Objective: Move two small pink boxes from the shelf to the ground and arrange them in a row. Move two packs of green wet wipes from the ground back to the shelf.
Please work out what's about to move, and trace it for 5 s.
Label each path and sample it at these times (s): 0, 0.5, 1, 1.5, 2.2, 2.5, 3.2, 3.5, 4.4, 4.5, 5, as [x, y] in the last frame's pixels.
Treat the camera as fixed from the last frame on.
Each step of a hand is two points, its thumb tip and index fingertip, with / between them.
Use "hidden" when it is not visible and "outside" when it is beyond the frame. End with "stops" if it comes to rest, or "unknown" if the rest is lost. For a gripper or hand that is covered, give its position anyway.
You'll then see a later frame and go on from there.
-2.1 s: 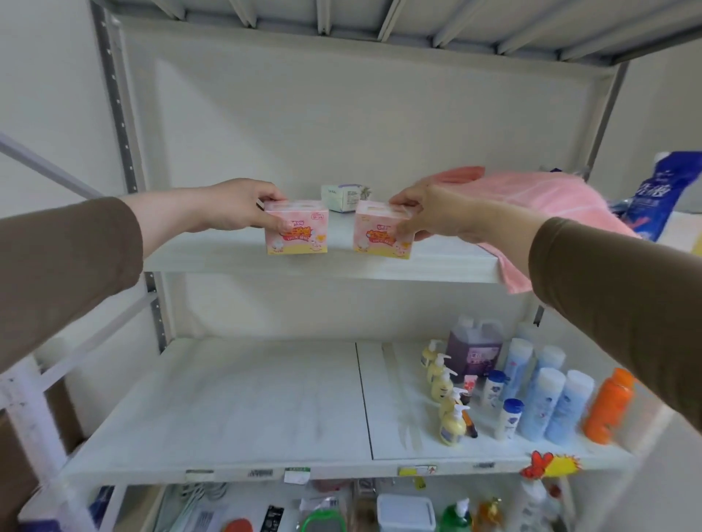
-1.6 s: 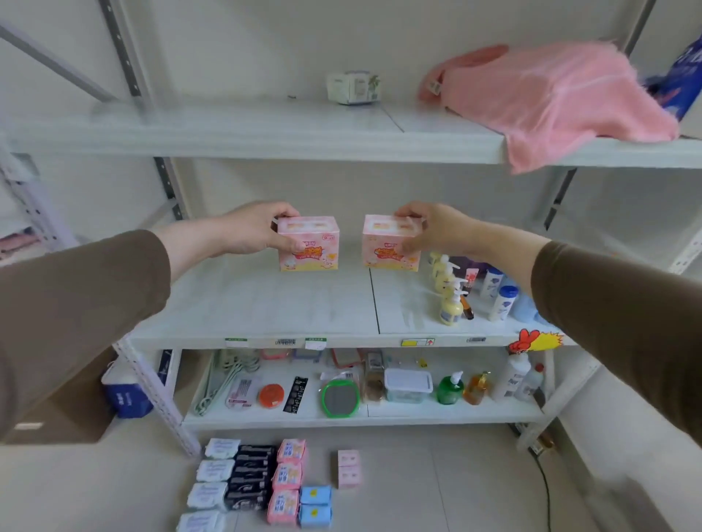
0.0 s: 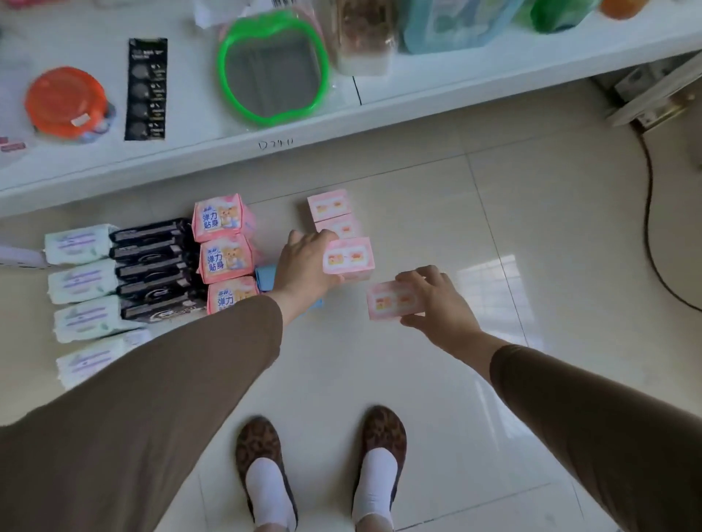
small pink box: [394, 299] [372, 299] [353, 291] [350, 283] stops
left hand: [344, 279]/[335, 242] [346, 279]/[337, 250] [342, 273]/[329, 246] [335, 268]/[333, 231] [331, 267]/[331, 232] [327, 273]/[324, 233] [199, 59]/outside unknown
right hand: [404, 319]/[399, 279] [387, 314]/[380, 284] [370, 304]/[364, 276] [361, 294]/[367, 252] [358, 296]/[366, 251] [358, 302]/[370, 249] unknown

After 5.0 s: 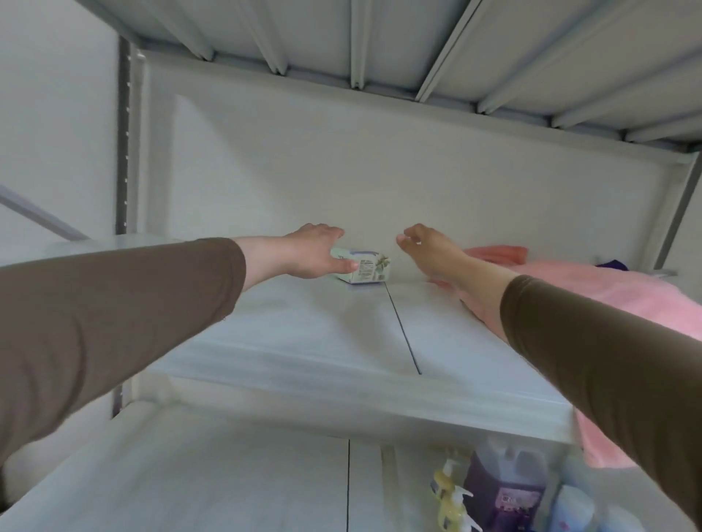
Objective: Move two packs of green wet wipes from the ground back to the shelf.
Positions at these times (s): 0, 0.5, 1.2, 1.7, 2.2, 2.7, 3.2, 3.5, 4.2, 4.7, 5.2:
green wet wipes pack: [363, 267] [363, 267] [367, 266] [366, 267] [329, 283] [231, 313] outside outside outside outside outside
left hand: [356, 263]/[339, 227] [352, 258]/[331, 235] [368, 257]/[342, 238] [349, 273]/[338, 233] [289, 296]/[293, 241] [167, 348]/[195, 258] outside/[5, 509] outside outside outside outside
right hand: [399, 235]/[407, 233] [379, 237]/[383, 235] [376, 261]/[374, 238] [378, 274]/[375, 253] [346, 294]/[346, 271] [260, 333]/[272, 293] outside outside outside outside outside

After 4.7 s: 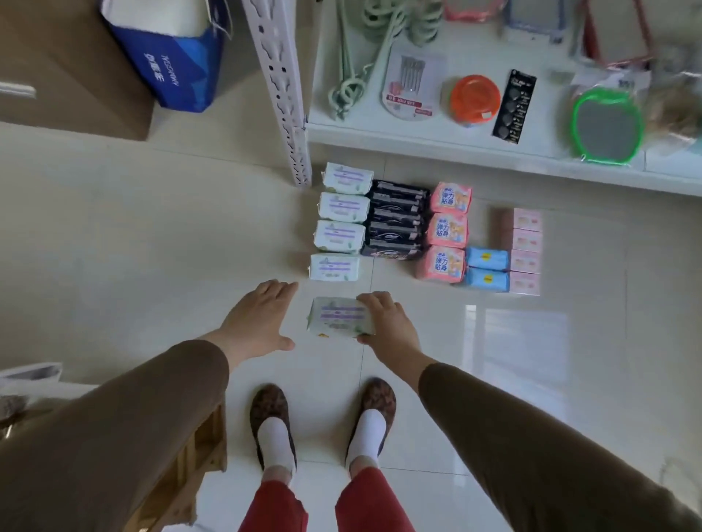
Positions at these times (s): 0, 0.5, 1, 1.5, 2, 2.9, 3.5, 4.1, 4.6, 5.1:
green wet wipes pack: [339, 317] [324, 308] [328, 295] [330, 295] [329, 295] [363, 305] [501, 162] hidden hidden hidden
green wet wipes pack: [335, 268] [335, 268] [335, 268] [335, 268] [334, 265] [329, 265] [324, 106] hidden hidden hidden
left hand: [298, 340]/[294, 275] [305, 330]/[296, 284] [310, 319]/[303, 280] [315, 314]/[304, 275] [321, 275]/[325, 247] [319, 278]/[316, 253] [299, 116]/[291, 33] unknown
right hand: [360, 337]/[360, 298] [342, 323]/[346, 297] [347, 310]/[349, 284] [340, 319]/[361, 280] [335, 313]/[348, 283] [373, 321]/[377, 290] [532, 209]/[543, 123] unknown

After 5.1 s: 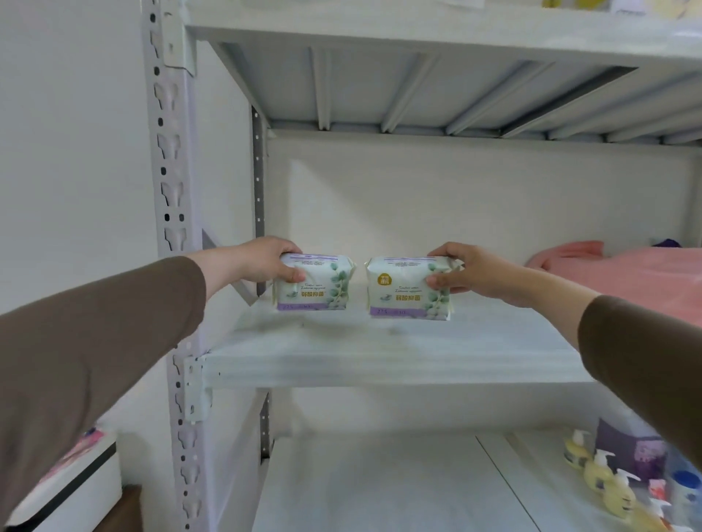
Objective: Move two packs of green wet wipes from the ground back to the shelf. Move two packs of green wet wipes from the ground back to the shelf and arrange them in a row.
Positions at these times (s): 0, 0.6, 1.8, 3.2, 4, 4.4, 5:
green wet wipes pack: [409, 289] [345, 288] [313, 279] stops
green wet wipes pack: [314, 282] [306, 276] [312, 260] hidden hidden hidden hidden
left hand: [308, 278]/[303, 262] [306, 271]/[302, 267] [307, 254]/[307, 266] [310, 278]/[304, 256] outside/[271, 509] outside outside
right hand: [428, 284]/[428, 266] [357, 283]/[359, 271] [318, 274]/[328, 264] [345, 277]/[361, 249] outside/[339, 496] outside outside

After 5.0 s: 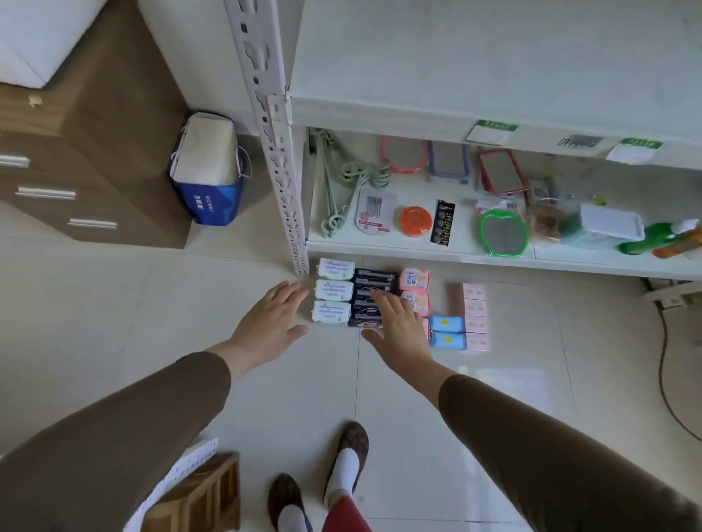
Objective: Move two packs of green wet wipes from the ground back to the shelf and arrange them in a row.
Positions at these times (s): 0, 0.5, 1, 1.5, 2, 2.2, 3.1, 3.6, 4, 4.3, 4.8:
green wet wipes pack: [331, 313] [331, 313] [331, 313] [322, 317] [322, 326] [328, 325] outside hidden hidden hidden hidden
green wet wipes pack: [333, 291] [333, 291] [333, 291] [334, 290] [324, 296] [319, 295] outside hidden hidden hidden hidden
left hand: [307, 321]/[303, 283] [314, 312]/[310, 289] [322, 300]/[322, 280] [325, 300]/[327, 279] [315, 302]/[318, 283] [308, 301]/[309, 282] outside unknown
right hand: [363, 327]/[375, 288] [343, 329]/[352, 303] [337, 322]/[343, 301] [331, 334]/[338, 309] [329, 336]/[335, 315] [335, 333]/[341, 313] outside unknown

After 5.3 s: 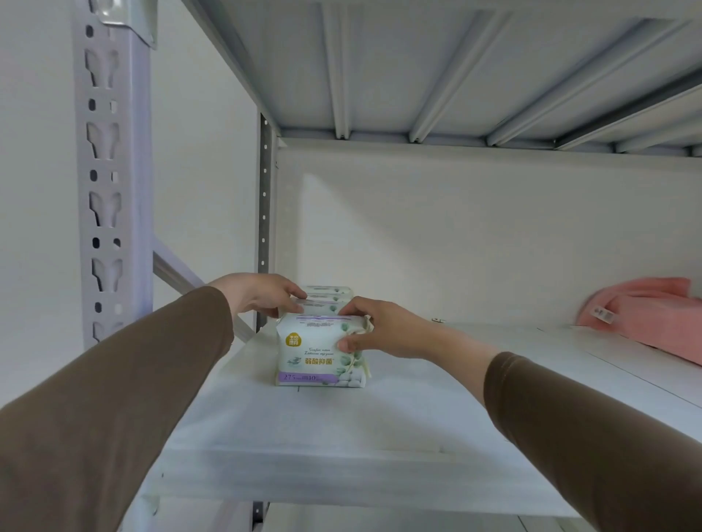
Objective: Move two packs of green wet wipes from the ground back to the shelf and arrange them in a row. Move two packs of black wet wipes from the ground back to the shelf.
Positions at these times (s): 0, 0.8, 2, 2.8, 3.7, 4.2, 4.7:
green wet wipes pack: [321, 351] [315, 344] [319, 401] hidden hidden hidden hidden
green wet wipes pack: [318, 306] [313, 306] [320, 359] hidden hidden hidden hidden
left hand: [303, 311]/[305, 298] [308, 294]/[303, 314] [305, 514]/[304, 415] outside outside outside outside
right hand: [339, 344]/[341, 317] [330, 333]/[338, 306] [362, 527]/[379, 418] outside outside outside outside

